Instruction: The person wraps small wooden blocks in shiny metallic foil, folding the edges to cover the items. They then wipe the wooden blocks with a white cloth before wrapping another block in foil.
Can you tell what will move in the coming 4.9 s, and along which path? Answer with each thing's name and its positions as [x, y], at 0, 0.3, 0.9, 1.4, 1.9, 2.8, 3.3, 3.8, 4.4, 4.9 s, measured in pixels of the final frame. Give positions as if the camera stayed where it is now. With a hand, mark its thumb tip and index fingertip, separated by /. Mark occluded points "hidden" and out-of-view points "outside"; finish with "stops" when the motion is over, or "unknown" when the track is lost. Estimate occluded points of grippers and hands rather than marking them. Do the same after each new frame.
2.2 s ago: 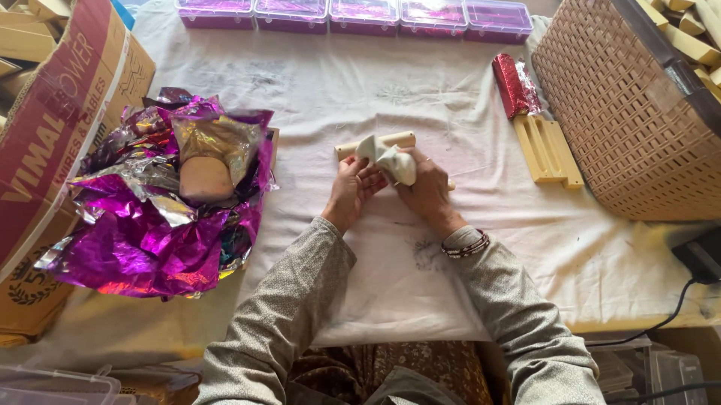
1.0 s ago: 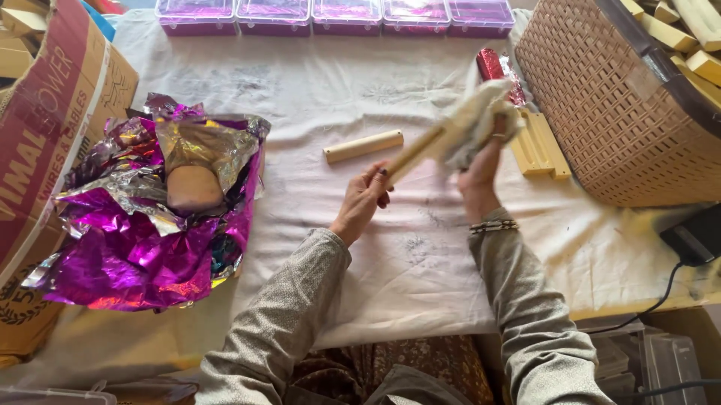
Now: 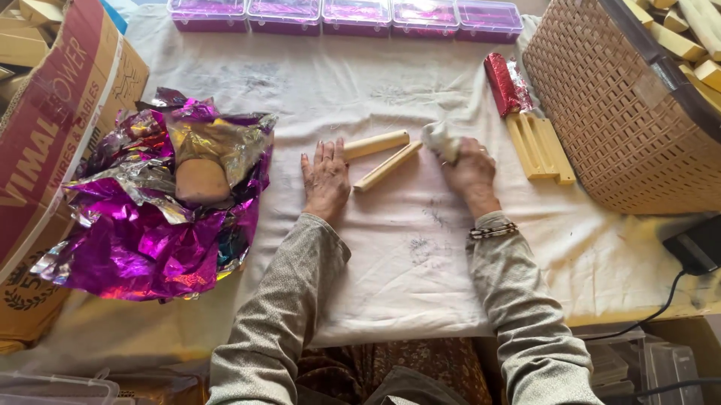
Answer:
white cloth: [440, 142] [433, 147] [394, 169] [466, 133] [513, 121] [450, 123] [400, 177] [420, 140] [471, 142] [484, 153]
slotted wooden block: [388, 165] [388, 165] [388, 165] [388, 165] [388, 165] [388, 165] [388, 165] [388, 165] [388, 165] [420, 133]
slotted wooden block: [371, 144] [373, 151] [420, 138] [419, 141] [439, 165] [425, 160] [430, 153] [408, 133] [384, 138] [380, 131]
left hand: [346, 161]/[341, 137] [356, 177]/[346, 160] [389, 178]/[389, 181] [401, 179]/[405, 172] [420, 198]/[418, 185] [419, 202]/[414, 175] [410, 194]/[411, 192] [403, 184]/[392, 152] [371, 162]/[367, 151] [364, 161]/[362, 149]
right hand: [448, 147]/[468, 138] [428, 159]/[446, 144] [399, 163]/[412, 151] [468, 129]/[461, 121] [486, 123]/[489, 122] [438, 132]/[446, 123] [397, 175]/[405, 165] [414, 142]/[425, 127] [438, 154]/[459, 115] [438, 140]/[438, 135]

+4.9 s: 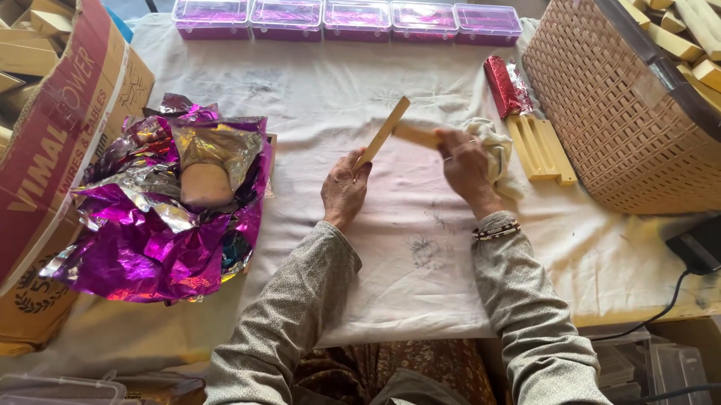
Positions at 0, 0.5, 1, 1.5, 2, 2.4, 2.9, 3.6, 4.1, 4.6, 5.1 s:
slotted wooden block: [421, 136] [394, 178] [395, 169] [393, 168] [410, 183] [397, 176] [397, 176] [387, 184] stops
slotted wooden block: [382, 134] [391, 171] [394, 164] [392, 162] [395, 152] [393, 159] stops
silver and purple foil sheet: [220, 146] [220, 146] [220, 146] [220, 146] [220, 146] [220, 146] [220, 146] [220, 146] [208, 155] [239, 151] [228, 150]
left hand: [366, 164]/[364, 152] [389, 190]/[372, 147] [386, 180]/[384, 153] [375, 177]/[377, 155] [376, 164]/[372, 153] [392, 182]/[386, 183] [384, 171]/[383, 157] [242, 180]/[204, 155] [238, 176]/[200, 162] [235, 180]/[179, 143] [237, 181]/[179, 147]
right hand: [439, 142]/[440, 137] [411, 172]/[398, 160] [398, 185]/[395, 158] [403, 173]/[406, 150] [366, 206]/[369, 190] [359, 217]/[360, 203] [363, 207]/[362, 190] [353, 195]/[357, 185] [231, 174]/[231, 152] [269, 132]/[268, 123] [244, 149]/[243, 126]

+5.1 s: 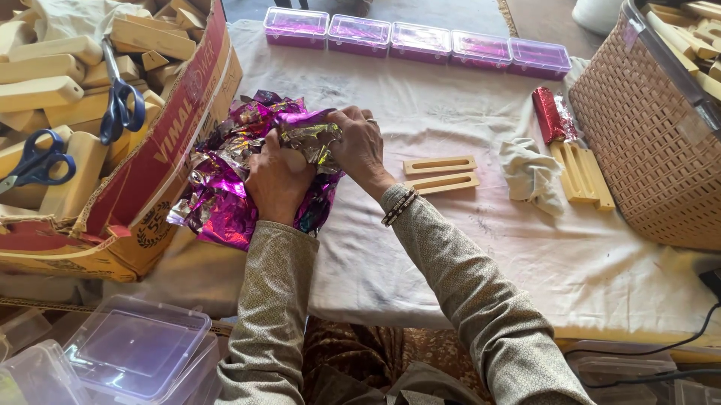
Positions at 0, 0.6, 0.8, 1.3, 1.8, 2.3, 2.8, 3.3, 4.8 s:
silver and purple foil sheet: [310, 137] [323, 138] [329, 129] [344, 141] [413, 172] [401, 222] [411, 225] [410, 220] [422, 164]
rounded brown stone: [290, 161] [284, 155] [275, 153] [277, 155] hidden hidden hidden hidden hidden
left hand: [314, 164]/[274, 130] [305, 153]/[267, 132] [298, 153]/[260, 129] [298, 151]/[262, 130] [281, 159]/[266, 152] [307, 168]/[264, 144] [300, 164]/[275, 151] [239, 136]/[228, 111] [407, 181]/[399, 166]
right hand: [323, 137]/[325, 118] [356, 113]/[359, 120] [368, 108]/[368, 115] [401, 115]/[397, 116] [460, 140]/[458, 147] [435, 169]/[441, 177] [436, 170]/[443, 180] [439, 167]/[447, 178] [440, 188]/[462, 143]

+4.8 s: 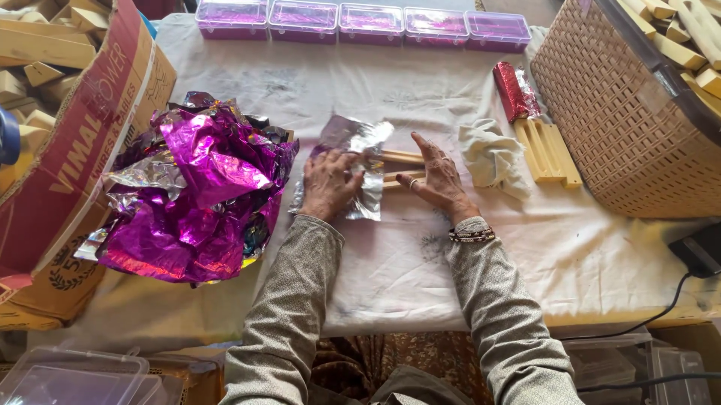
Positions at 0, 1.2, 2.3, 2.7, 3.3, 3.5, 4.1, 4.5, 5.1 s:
slotted wooden block: [400, 179] [410, 142] [381, 163] [391, 154] [400, 141] [375, 150] [366, 161] [361, 160] [405, 140]
slotted wooden block: [397, 158] [374, 137] [364, 144] [369, 162] [370, 167] [364, 162] [362, 166] [358, 165] [398, 141]
silver and purple foil sheet: [347, 166] [388, 181] stops
left hand: [362, 175]/[354, 160] [369, 169]/[350, 138] [366, 158]/[365, 152] [368, 160]/[373, 157] [362, 158]/[359, 152] [346, 150]/[365, 153] [355, 151]/[364, 156] [352, 151]/[360, 151] [358, 152]/[365, 146]
right hand: [397, 180]/[414, 131] [405, 150]/[417, 149] [383, 177]/[384, 153] [390, 167]/[391, 162] [397, 154]/[408, 147] [382, 162]/[391, 154] [375, 171]/[383, 163] [373, 173]/[372, 157] [391, 163]/[404, 142]

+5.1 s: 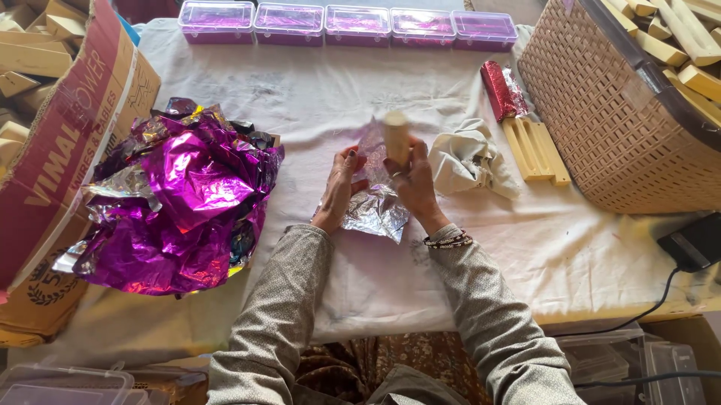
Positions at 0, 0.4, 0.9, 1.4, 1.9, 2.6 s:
slotted wooden block: [398, 141] [407, 143] [371, 162] [374, 150] [401, 139] [364, 151]
slotted wooden block: [391, 142] [396, 140] [369, 167] [371, 155] [395, 141] [361, 158]
silver and purple foil sheet: [375, 183] [367, 181] [371, 176] [372, 181] [365, 176] [359, 174]
left hand: [351, 153]/[358, 147] [381, 203]/[380, 183] [349, 177]/[344, 148] [362, 176]/[346, 147] [375, 191]/[364, 164] [345, 161]/[347, 156]
right hand: [384, 164]/[397, 143] [387, 164]/[398, 149] [382, 179]/[387, 159] [387, 170]/[393, 153] [387, 164]/[399, 149] [382, 170]/[383, 144]

